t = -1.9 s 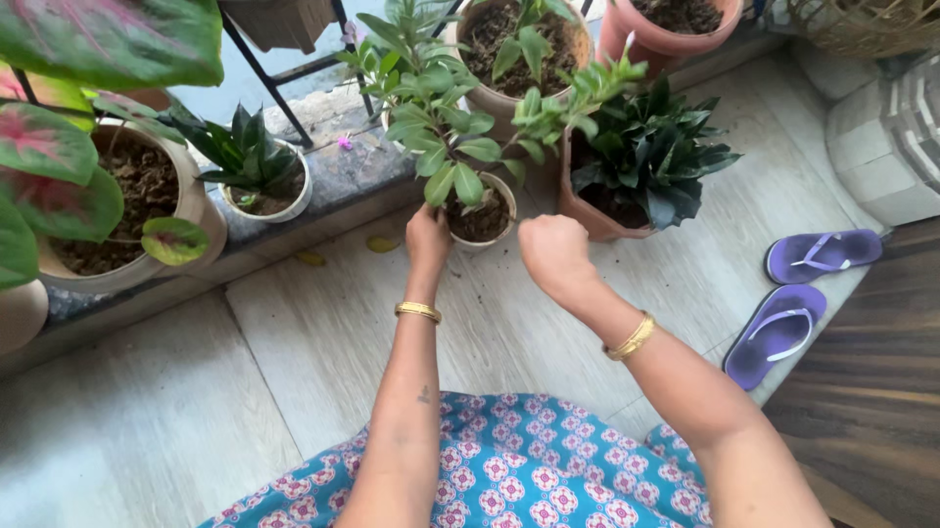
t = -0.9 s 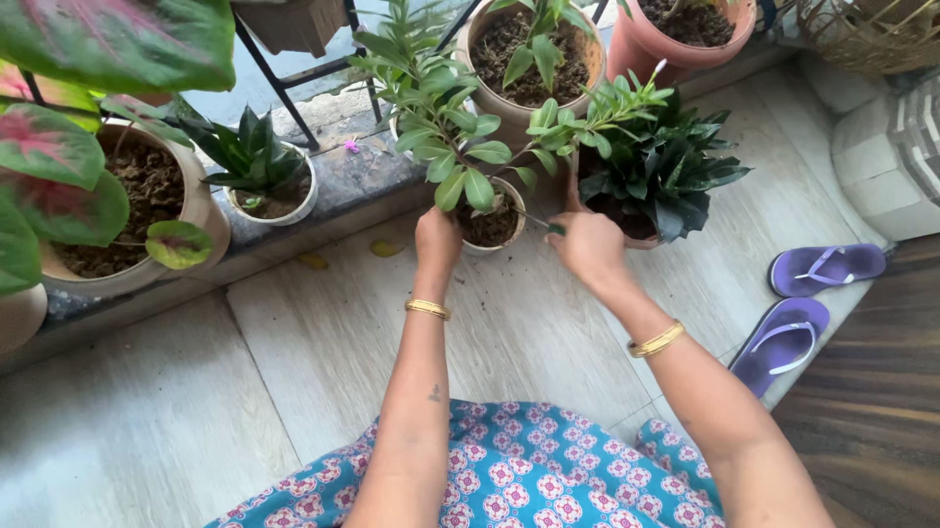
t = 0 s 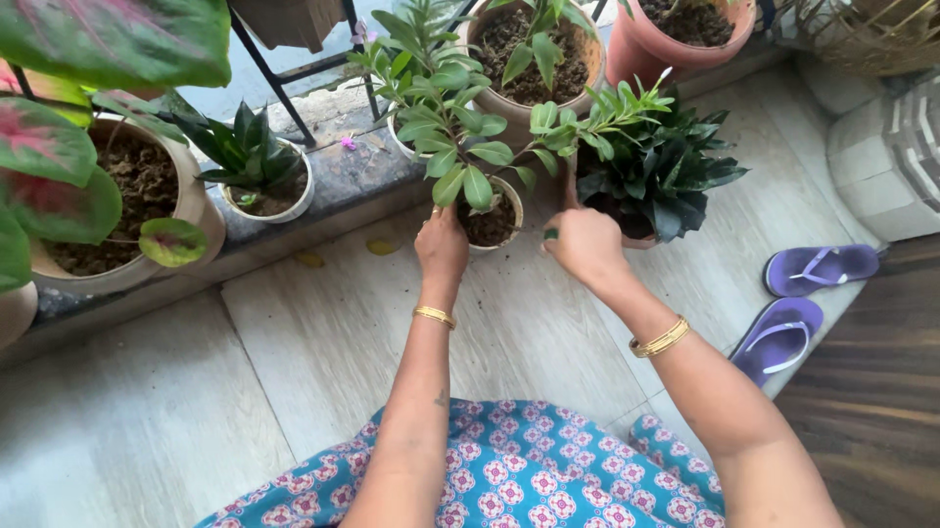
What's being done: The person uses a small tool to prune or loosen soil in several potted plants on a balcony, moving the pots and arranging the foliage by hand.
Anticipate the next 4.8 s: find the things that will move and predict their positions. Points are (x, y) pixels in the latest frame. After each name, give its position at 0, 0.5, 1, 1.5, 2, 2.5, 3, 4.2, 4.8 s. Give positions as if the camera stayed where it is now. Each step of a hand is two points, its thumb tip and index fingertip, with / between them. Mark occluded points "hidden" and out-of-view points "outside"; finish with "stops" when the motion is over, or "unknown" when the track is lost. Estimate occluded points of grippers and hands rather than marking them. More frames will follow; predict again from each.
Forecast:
small green-handled metal tool: (546, 235) (541, 222) (538, 234) (540, 229) (542, 225) (538, 215) (526, 222) hidden hidden
right hand: (547, 250)/(551, 235) (555, 235)/(555, 230) (540, 250)/(548, 234) (552, 237)/(553, 242) (547, 239)/(552, 224) (542, 233)/(547, 217) (537, 243)/(543, 229) (528, 260)/(533, 262) (526, 242)/(539, 247)

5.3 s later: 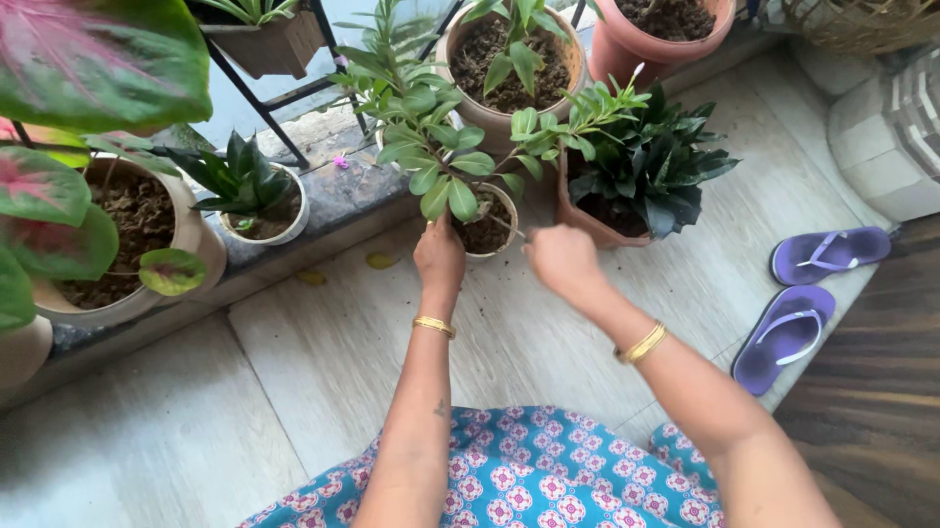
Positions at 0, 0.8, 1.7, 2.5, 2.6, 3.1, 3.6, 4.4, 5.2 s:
right hand: (523, 251)/(536, 249) (541, 240)/(540, 221) (565, 190)/(555, 216) (559, 188)/(556, 224) (568, 185)/(565, 221) (562, 188)/(562, 219) (565, 188)/(563, 221) (538, 195)/(540, 223) (566, 181)/(563, 214)

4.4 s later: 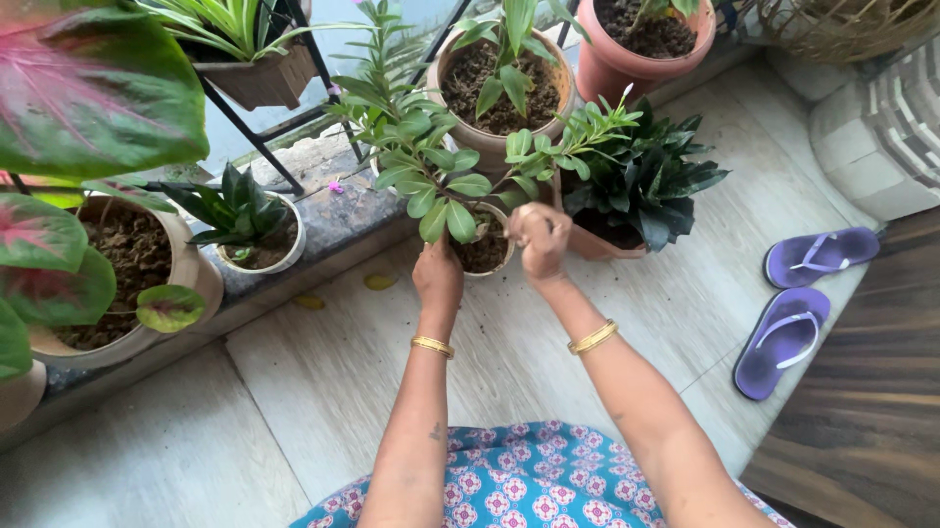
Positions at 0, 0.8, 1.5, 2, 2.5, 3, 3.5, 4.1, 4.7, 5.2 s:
small green-handled metal tool: (507, 235) (506, 235) (506, 236) (507, 235) (506, 235) (490, 235) (509, 263) (514, 251) (519, 240) (511, 268)
left hand: (446, 245)/(444, 220) (445, 245)/(443, 220) (447, 246)/(444, 220) (447, 246)/(444, 221) (445, 247)/(443, 218) (446, 248)/(443, 218) (445, 247)/(441, 215) (447, 248)/(442, 219) (464, 245)/(458, 237) (458, 246)/(455, 238)
right hand: (527, 212)/(530, 239) (553, 198)/(553, 230) (520, 219)/(512, 237) (524, 211)/(524, 238) (527, 209)/(526, 234) (501, 235)/(518, 235) (520, 280)/(530, 273) (527, 265)/(538, 269) (533, 257)/(534, 248) (531, 303)/(526, 281)

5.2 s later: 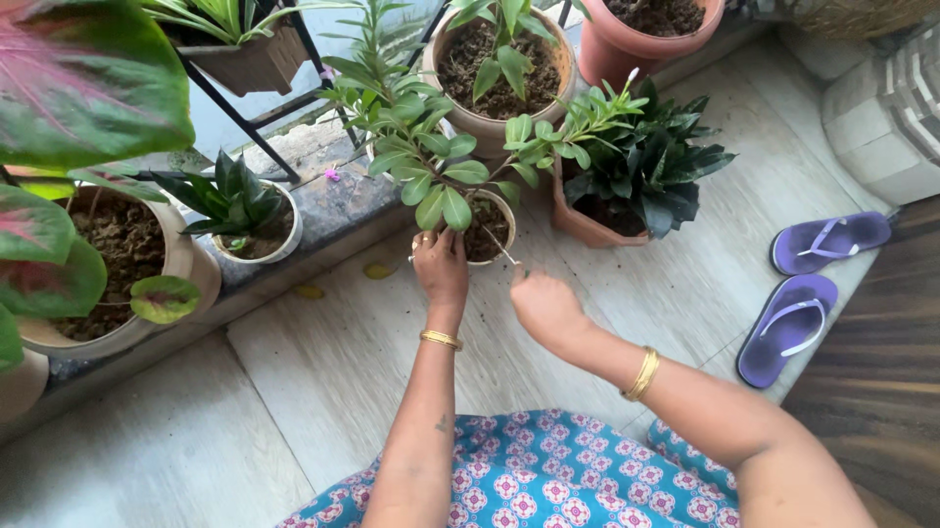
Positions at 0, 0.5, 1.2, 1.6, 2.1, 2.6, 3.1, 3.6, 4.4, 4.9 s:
small green-handled metal tool: (510, 257) (526, 230) (530, 232) (530, 227) (526, 252) (528, 233) (528, 230) (532, 243) (527, 237) (529, 235)
left hand: (457, 234)/(454, 226) (451, 239)/(434, 216) (448, 237)/(438, 216) stops
right hand: (530, 292)/(525, 270) (532, 249)/(536, 238) (534, 245)/(536, 229) (545, 248)/(547, 235) (535, 269)/(545, 264) (539, 251)/(537, 241) (537, 247)/(536, 233) (544, 258)/(545, 248) (529, 252)/(532, 239) (543, 246)/(548, 240)

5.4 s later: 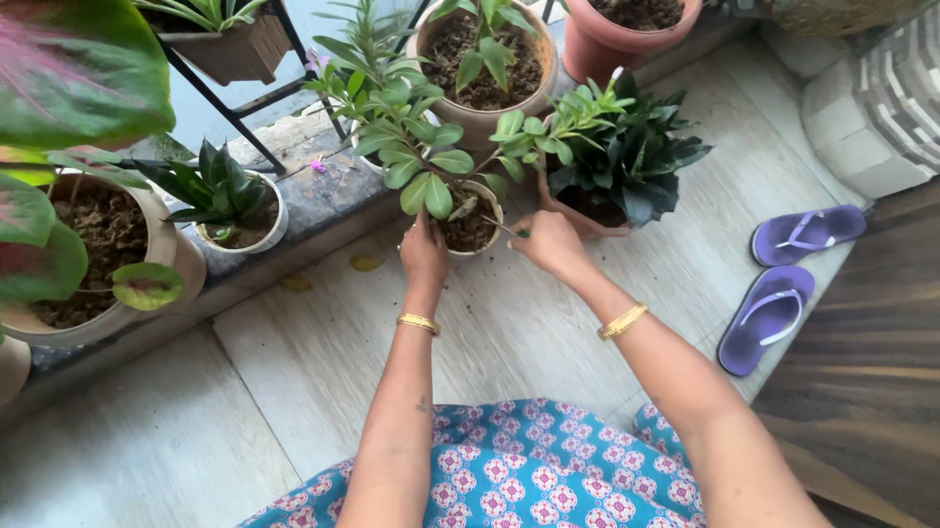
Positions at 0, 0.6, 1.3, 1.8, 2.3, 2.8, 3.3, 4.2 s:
small green-handled metal tool: (511, 232) (513, 218) (507, 228) (499, 230) (502, 212) (510, 220) (500, 217) hidden
right hand: (513, 246)/(517, 231) (523, 239)/(525, 224) (512, 245)/(515, 236) (510, 244)/(519, 243) (524, 218)/(529, 217) (520, 238)/(518, 222) (502, 230)/(499, 217) (514, 230)/(519, 232)

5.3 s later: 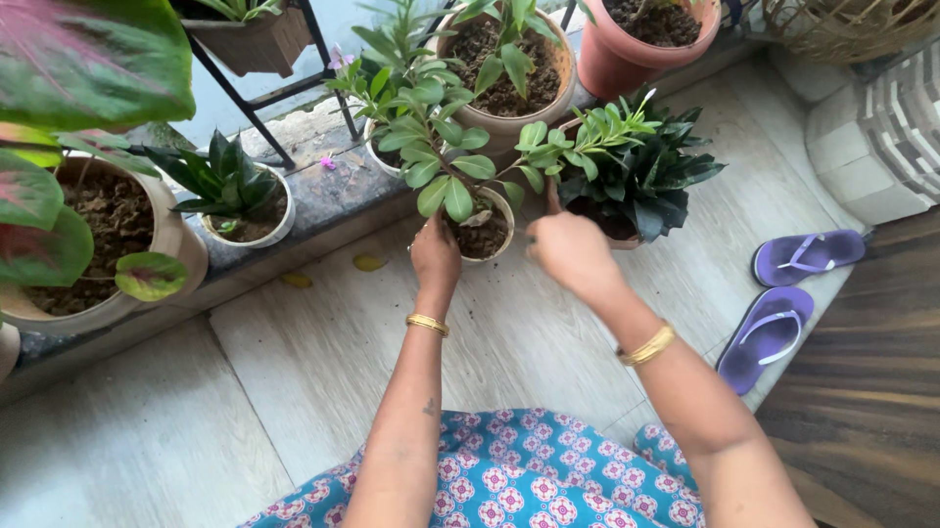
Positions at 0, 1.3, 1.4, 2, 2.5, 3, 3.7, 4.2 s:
small green-handled metal tool: (526, 242) (510, 239) (527, 240) (516, 240) (522, 222) (521, 245) stops
right hand: (537, 255)/(537, 248) (516, 259)/(515, 244) (528, 253)/(527, 239) (537, 258)/(537, 254) (545, 236)/(544, 229) (524, 263)/(525, 248) (530, 253)/(534, 254) (528, 262)/(535, 247)

